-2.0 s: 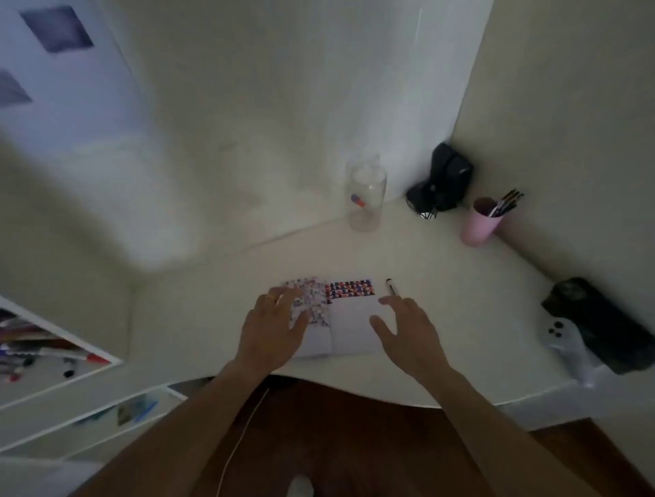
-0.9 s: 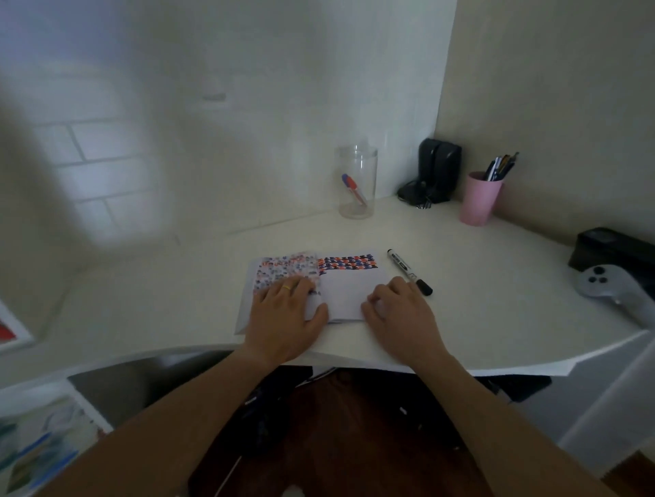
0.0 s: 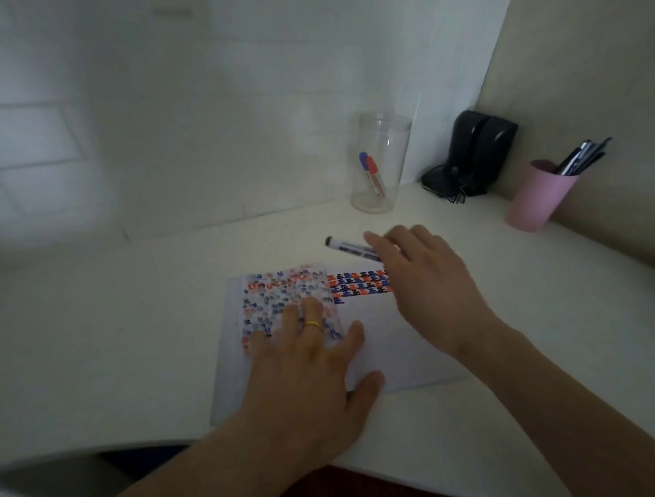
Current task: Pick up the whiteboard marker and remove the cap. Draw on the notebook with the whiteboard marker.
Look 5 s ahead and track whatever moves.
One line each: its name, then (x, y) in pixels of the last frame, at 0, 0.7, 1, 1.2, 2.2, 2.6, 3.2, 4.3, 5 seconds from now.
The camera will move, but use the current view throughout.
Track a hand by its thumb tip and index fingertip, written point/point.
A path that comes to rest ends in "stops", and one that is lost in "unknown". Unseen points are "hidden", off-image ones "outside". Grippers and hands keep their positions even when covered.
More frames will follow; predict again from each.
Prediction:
black whiteboard marker: (366, 252) (387, 244) (390, 247) (393, 248) (407, 258) (417, 276) (412, 278) (409, 282) (431, 260)
black marker cap: hidden (343, 252) (341, 259) (340, 260) (317, 260) (324, 279) stops
left hand: (380, 367)/(360, 322) (348, 258)/(343, 231) (346, 260)/(346, 254) (346, 258)/(342, 271) (323, 258)/(327, 271) (330, 286)/(340, 276) (329, 286)/(340, 278) (329, 286)/(340, 279) (332, 278)/(337, 271)
right hand: (407, 275)/(378, 237) (375, 238)/(371, 241) (365, 244)/(357, 252) (367, 243)/(357, 258) (360, 267)/(361, 267) (362, 282)/(365, 284) (362, 283)/(366, 286) (360, 288)/(362, 289) (377, 260)/(378, 258)

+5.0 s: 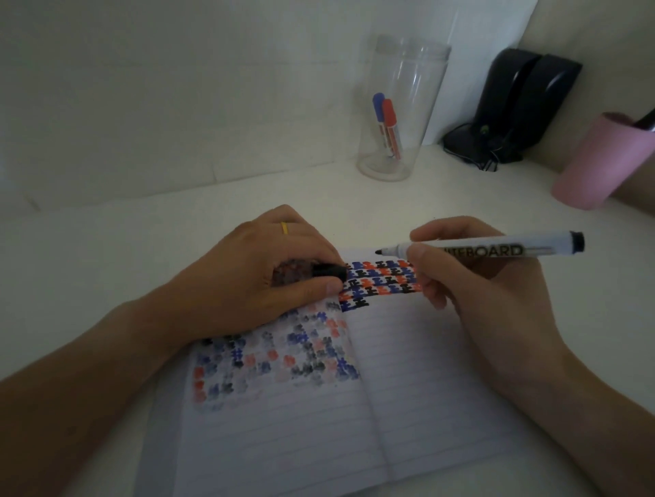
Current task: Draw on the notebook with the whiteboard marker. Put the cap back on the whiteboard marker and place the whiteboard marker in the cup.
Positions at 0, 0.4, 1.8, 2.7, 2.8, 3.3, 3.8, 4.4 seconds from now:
black whiteboard marker: (479, 248) (453, 233) (423, 251) (413, 218) (400, 222) (438, 72) (419, 61) (404, 125)
black marker cap: (329, 272) (327, 233) (348, 266) (426, 124) (435, 106) (485, 15) (434, 0) (398, 90)
left hand: (339, 276)/(345, 264) (326, 241)/(343, 208) (360, 269)/(347, 247) (340, 216)/(346, 199) (330, 212)/(336, 197) (308, 200)/(317, 189) (310, 204)/(319, 195) (317, 215)/(322, 202)
right hand: (411, 251)/(413, 246) (431, 239)/(419, 230) (418, 259)/(390, 249) (409, 245)/(395, 201) (416, 259)/(399, 202) (460, 36)/(476, 30) (438, 20)/outside (421, 72)/(417, 64)

